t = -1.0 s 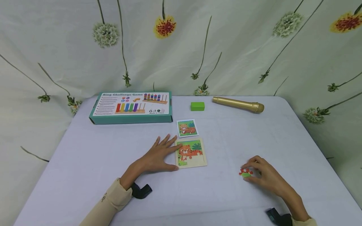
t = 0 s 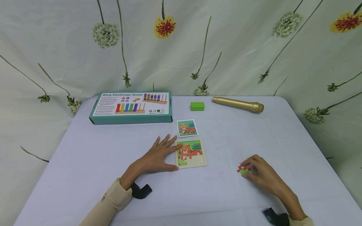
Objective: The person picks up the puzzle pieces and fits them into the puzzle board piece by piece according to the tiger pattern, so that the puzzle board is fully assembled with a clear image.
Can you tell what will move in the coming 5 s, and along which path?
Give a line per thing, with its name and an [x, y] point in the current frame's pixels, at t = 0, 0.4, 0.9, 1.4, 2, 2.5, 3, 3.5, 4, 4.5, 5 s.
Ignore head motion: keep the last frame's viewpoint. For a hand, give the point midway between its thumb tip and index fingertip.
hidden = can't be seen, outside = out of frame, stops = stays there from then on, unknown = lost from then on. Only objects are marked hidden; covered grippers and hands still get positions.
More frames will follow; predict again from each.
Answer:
orange and green puzzle piece: [244, 170] [244, 170] [242, 170] [238, 167] [226, 159] [219, 156] [206, 156] [197, 159] [192, 159] stops
right hand: [234, 170] [234, 171] [234, 170] [227, 167] [217, 159] [210, 156] [199, 156] [190, 158] [184, 159] stops

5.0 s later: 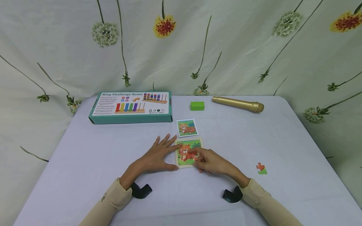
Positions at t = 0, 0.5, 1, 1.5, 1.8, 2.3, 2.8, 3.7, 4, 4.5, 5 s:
right hand: [184, 159] [186, 160] [188, 159] [187, 161] [187, 160] [187, 160] [186, 163] [207, 157] [226, 156] [248, 159] [256, 167]

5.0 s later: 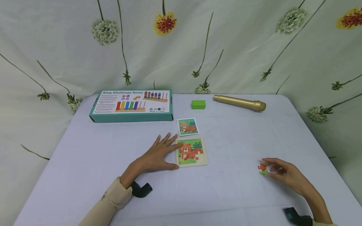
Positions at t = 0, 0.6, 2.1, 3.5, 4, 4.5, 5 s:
orange and green puzzle piece: [263, 169] [263, 170] [234, 160] [200, 156] stops
right hand: [257, 166] [256, 170] [227, 156] [193, 153] stops

